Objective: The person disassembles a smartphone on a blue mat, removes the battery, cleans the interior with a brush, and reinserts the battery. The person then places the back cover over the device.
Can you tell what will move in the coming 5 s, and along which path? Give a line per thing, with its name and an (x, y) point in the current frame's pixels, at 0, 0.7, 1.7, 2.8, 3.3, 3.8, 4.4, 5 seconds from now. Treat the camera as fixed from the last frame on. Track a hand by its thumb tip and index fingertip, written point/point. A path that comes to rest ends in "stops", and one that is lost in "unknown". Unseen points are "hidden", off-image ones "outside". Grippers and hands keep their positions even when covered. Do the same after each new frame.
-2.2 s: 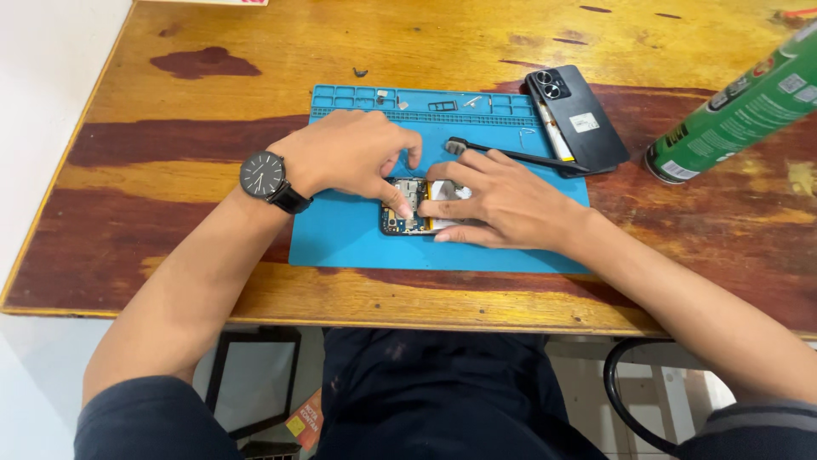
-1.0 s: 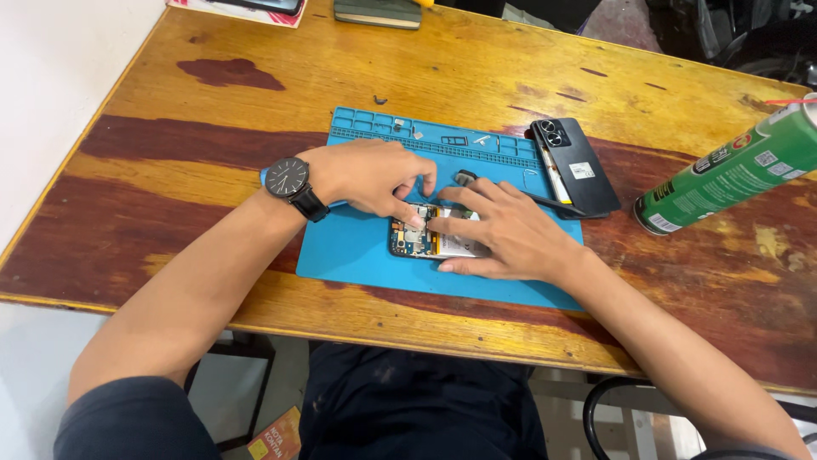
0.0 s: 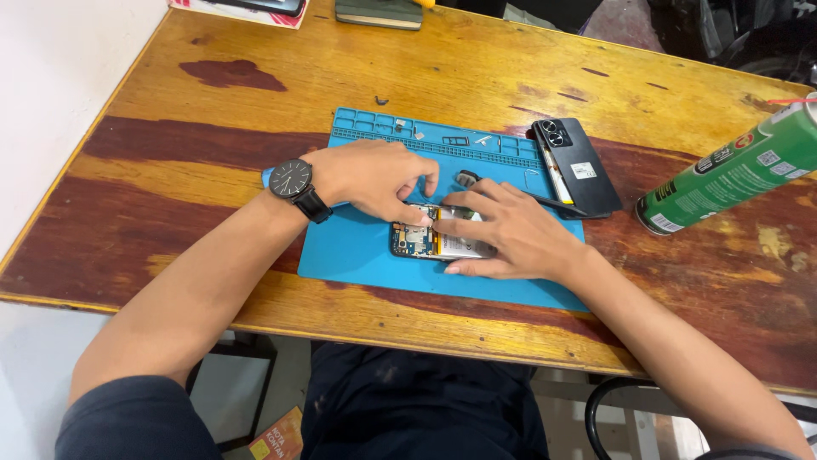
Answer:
black cleaning brush: (531, 198) (531, 198) (531, 198) (531, 198) (516, 188) (518, 210) (492, 211) (478, 212)
left hand: (419, 228)/(422, 193) (414, 234)/(421, 193) (417, 238)/(422, 192) (415, 238)/(422, 193) (430, 240)/(423, 193) (416, 265)/(430, 191) (413, 265)/(428, 190) (405, 267)/(427, 191)
right hand: (449, 274)/(437, 228) (451, 276)/(439, 225) (443, 282)/(435, 232) (452, 273)/(443, 215) (520, 198)/(528, 179) (511, 214)/(529, 214) (487, 217)/(510, 214) (474, 220)/(495, 217)

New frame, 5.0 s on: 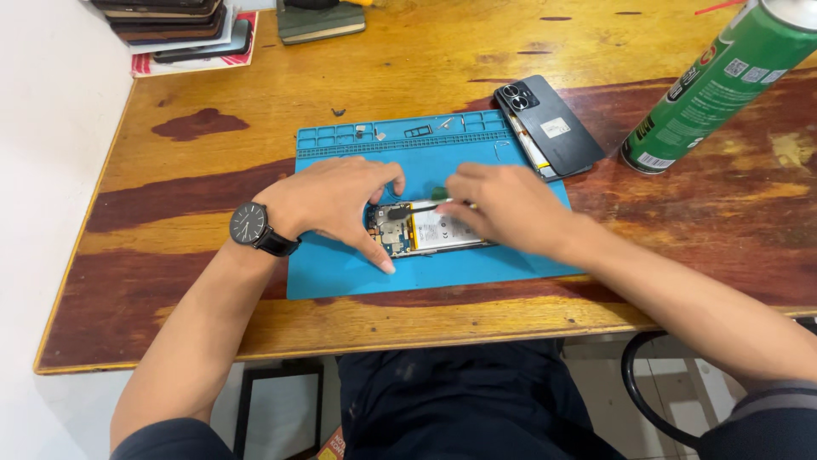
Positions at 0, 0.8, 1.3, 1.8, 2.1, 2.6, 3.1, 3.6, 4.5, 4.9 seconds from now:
black cleaning brush: (431, 207) (424, 219) (446, 213) (473, 167) (473, 166) (497, 160) (491, 202) (461, 208) (466, 199) (500, 174)
blue phone back cover: (274, 220) (274, 220) (274, 220) (314, 205) (305, 206) (379, 120) (433, 203) (429, 235) (435, 226) (426, 179)
left hand: (384, 275)/(392, 194) (387, 270)/(389, 194) (388, 203)/(373, 174) (341, 209)/(339, 155) (350, 189)/(335, 152) (351, 96)/(340, 96) (359, 92)/(363, 107) (397, 178)/(380, 172) (394, 183)/(378, 168) (391, 148)/(387, 138)
right hand: (440, 213)/(462, 204) (437, 223)/(458, 209) (452, 221)/(471, 213) (473, 174)/(502, 165) (477, 171)/(505, 162) (456, 199)/(467, 120) (486, 238)/(457, 166) (487, 268)/(440, 197) (486, 265)/(449, 194) (477, 188)/(461, 155)

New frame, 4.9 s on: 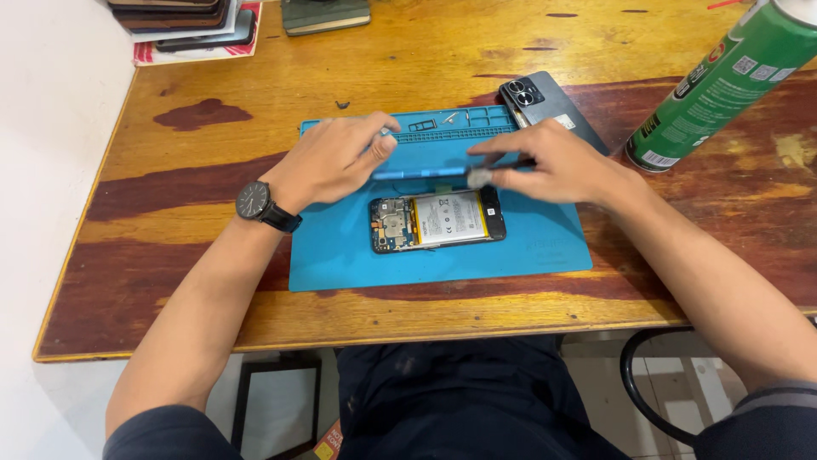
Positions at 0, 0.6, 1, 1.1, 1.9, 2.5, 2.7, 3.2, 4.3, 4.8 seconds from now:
black cleaning brush: (507, 167) (489, 142) (455, 254) (449, 257) (435, 238) (437, 238) (432, 243) (438, 244) (447, 241) (439, 242)
left hand: (397, 139)/(393, 130) (411, 169)/(404, 127) (407, 261)/(444, 171) (409, 262)/(447, 173) (406, 258)/(433, 184) (411, 249)/(436, 184) (416, 246)/(440, 176) (412, 249)/(433, 180) (390, 249)/(404, 168) (394, 250)/(402, 181)
right hand: (483, 181)/(468, 148) (480, 167)/(489, 114) (451, 258)/(446, 218) (443, 264)/(438, 224) (440, 253)/(430, 226) (440, 255)/(430, 223) (438, 256)/(434, 227) (444, 253)/(434, 224) (449, 240)/(473, 218) (444, 248)/(476, 224)

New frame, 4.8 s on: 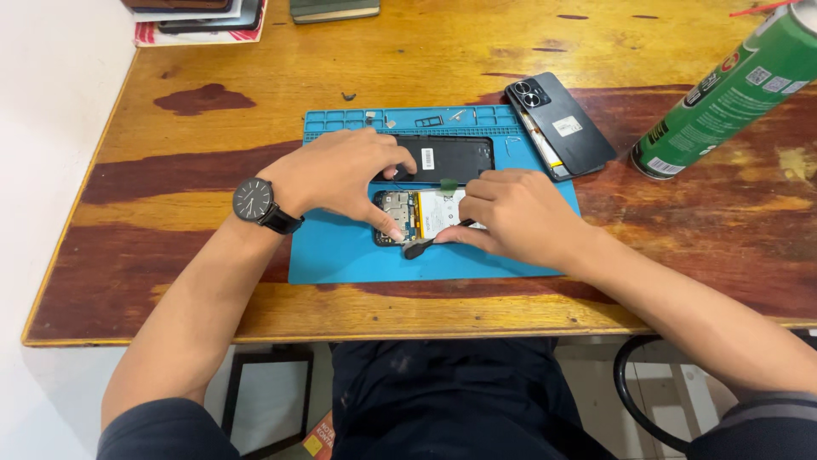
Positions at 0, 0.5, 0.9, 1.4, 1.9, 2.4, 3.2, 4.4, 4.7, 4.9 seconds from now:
black cleaning brush: (440, 236) (452, 239) (460, 240) (451, 239) (431, 241) (463, 235) (429, 248) (543, 280) (491, 282) (527, 277)
opened smartphone with exposed battery: (438, 216) (437, 216) (434, 217) (435, 215) (436, 215) (438, 213) (433, 209) (438, 199) stops
right hand: (445, 243)/(479, 220) (459, 242)/(501, 222) (469, 243)/(503, 219) (457, 242)/(493, 218) (444, 238)/(478, 214) (467, 239)/(490, 212) (443, 248)/(476, 235) (548, 278)/(586, 243) (508, 277)/(541, 247) (529, 273)/(570, 239)

